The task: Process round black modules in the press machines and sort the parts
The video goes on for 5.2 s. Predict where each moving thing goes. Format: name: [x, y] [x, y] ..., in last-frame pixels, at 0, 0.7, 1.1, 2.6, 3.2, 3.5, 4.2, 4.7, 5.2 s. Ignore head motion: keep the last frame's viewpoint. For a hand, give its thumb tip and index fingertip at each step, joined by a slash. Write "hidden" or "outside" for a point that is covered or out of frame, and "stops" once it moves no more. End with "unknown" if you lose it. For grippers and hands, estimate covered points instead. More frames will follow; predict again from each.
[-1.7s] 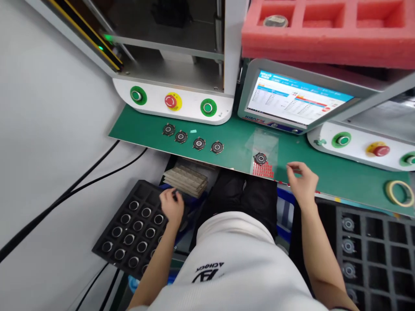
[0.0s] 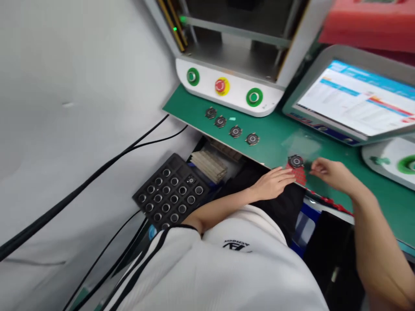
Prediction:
round black watch module: [199, 190] [199, 190] [199, 190] [199, 185] [294, 201] [303, 210] [303, 206] [297, 190] [292, 195]
left hand: [279, 185]/[288, 183] [192, 180]/[188, 179] [195, 183]/[191, 180] [207, 184]/[201, 177] [289, 214]/[307, 190] [294, 218]/[318, 201] [291, 214]/[322, 203] [292, 204]/[308, 177] [293, 189]/[298, 198]
right hand: [311, 174]/[313, 172] [312, 183]/[316, 184] [311, 184]/[313, 185] [299, 193]/[305, 198] [304, 208]/[319, 210] [310, 219]/[329, 222] [303, 216]/[321, 219] [330, 206]/[330, 205] [331, 204]/[338, 213]

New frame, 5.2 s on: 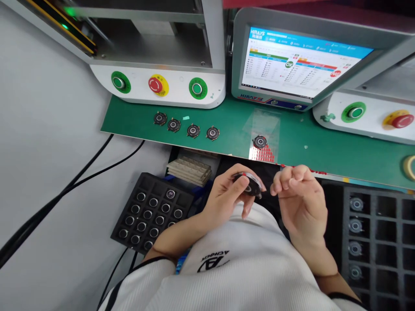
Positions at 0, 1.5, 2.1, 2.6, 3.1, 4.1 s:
round black watch module: [260, 141] [260, 141] [260, 141] [260, 141] [261, 141] [287, 135]
round black watch module: [248, 184] [265, 193] [266, 194] [260, 181] [234, 158] [262, 130]
left hand: [247, 178]/[256, 184] [268, 200]/[280, 187] [270, 205]/[283, 191] [265, 187]/[273, 180] [238, 144]/[236, 156] [270, 136]/[261, 125]
right hand: [288, 178]/[296, 185] [268, 187]/[263, 184] [267, 199]/[263, 183] [267, 179]/[258, 171] [256, 146]/[259, 140] [288, 127]/[285, 127]

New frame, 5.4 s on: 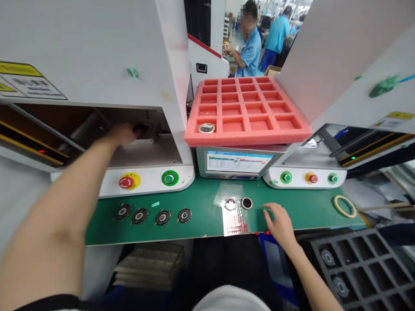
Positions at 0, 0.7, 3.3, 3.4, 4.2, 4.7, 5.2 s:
round black watch module: [246, 203] [249, 202] [311, 136] [310, 136] [308, 139] stops
round black watch module: [230, 204] [230, 204] hidden hidden [136, 128] [140, 131] [140, 131]
right hand: [267, 210]/[264, 208] [247, 207]/[248, 194] [308, 133]/[311, 130] [308, 131]/[310, 128] unknown

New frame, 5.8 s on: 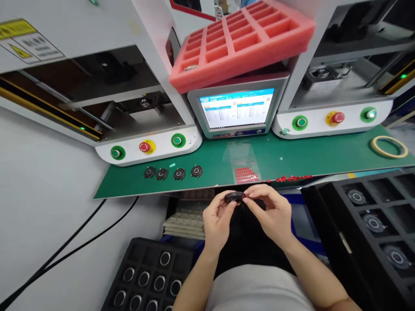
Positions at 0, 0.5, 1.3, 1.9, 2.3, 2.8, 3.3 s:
round black watch module: [234, 198] [247, 215] [250, 222] [251, 224] [250, 223] [247, 217] [230, 191]
left hand: [235, 199]/[235, 193] [245, 217]/[251, 209] [245, 222]/[252, 212] [245, 225]/[251, 214] [246, 223]/[250, 213] [240, 220]/[243, 209] [230, 197]/[229, 187]
right hand: [245, 199]/[248, 199] [258, 216]/[265, 215] [260, 220]/[267, 224] [260, 223]/[267, 225] [261, 221]/[269, 235] [257, 216]/[269, 236] [230, 235]/[249, 231]

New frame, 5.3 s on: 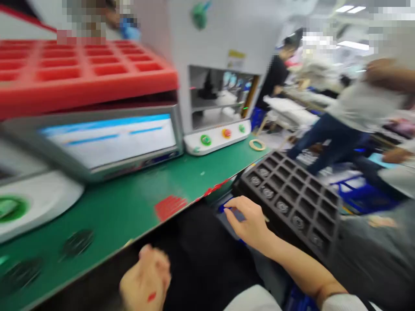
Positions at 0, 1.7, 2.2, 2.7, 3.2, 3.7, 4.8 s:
round black watch module: hidden outside outside outside outside [140, 307] [124, 298]
left hand: [158, 244]/[166, 269] outside outside outside outside [171, 310]/[149, 278] [131, 299]/[149, 269]
right hand: [228, 207]/[226, 208] [165, 271]/[187, 252] [178, 264]/[189, 254] [188, 258]/[197, 249] [154, 304]/[174, 288] [160, 301]/[182, 279] [175, 259]/[184, 252]

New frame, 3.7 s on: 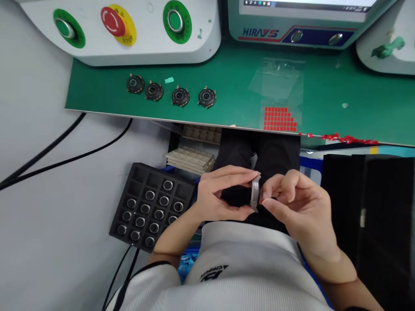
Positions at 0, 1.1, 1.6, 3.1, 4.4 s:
round black watch module: [255, 194] [245, 174] [243, 188] [277, 188] [271, 206]
left hand: [256, 206]/[262, 175] [238, 172]/[257, 164] [240, 183]/[254, 187] [278, 191]/[285, 185] [273, 181]/[280, 202]
right hand: [262, 199]/[289, 206] [289, 180]/[296, 182] [270, 200]/[281, 205] [281, 181]/[267, 183] [266, 224]/[295, 199]

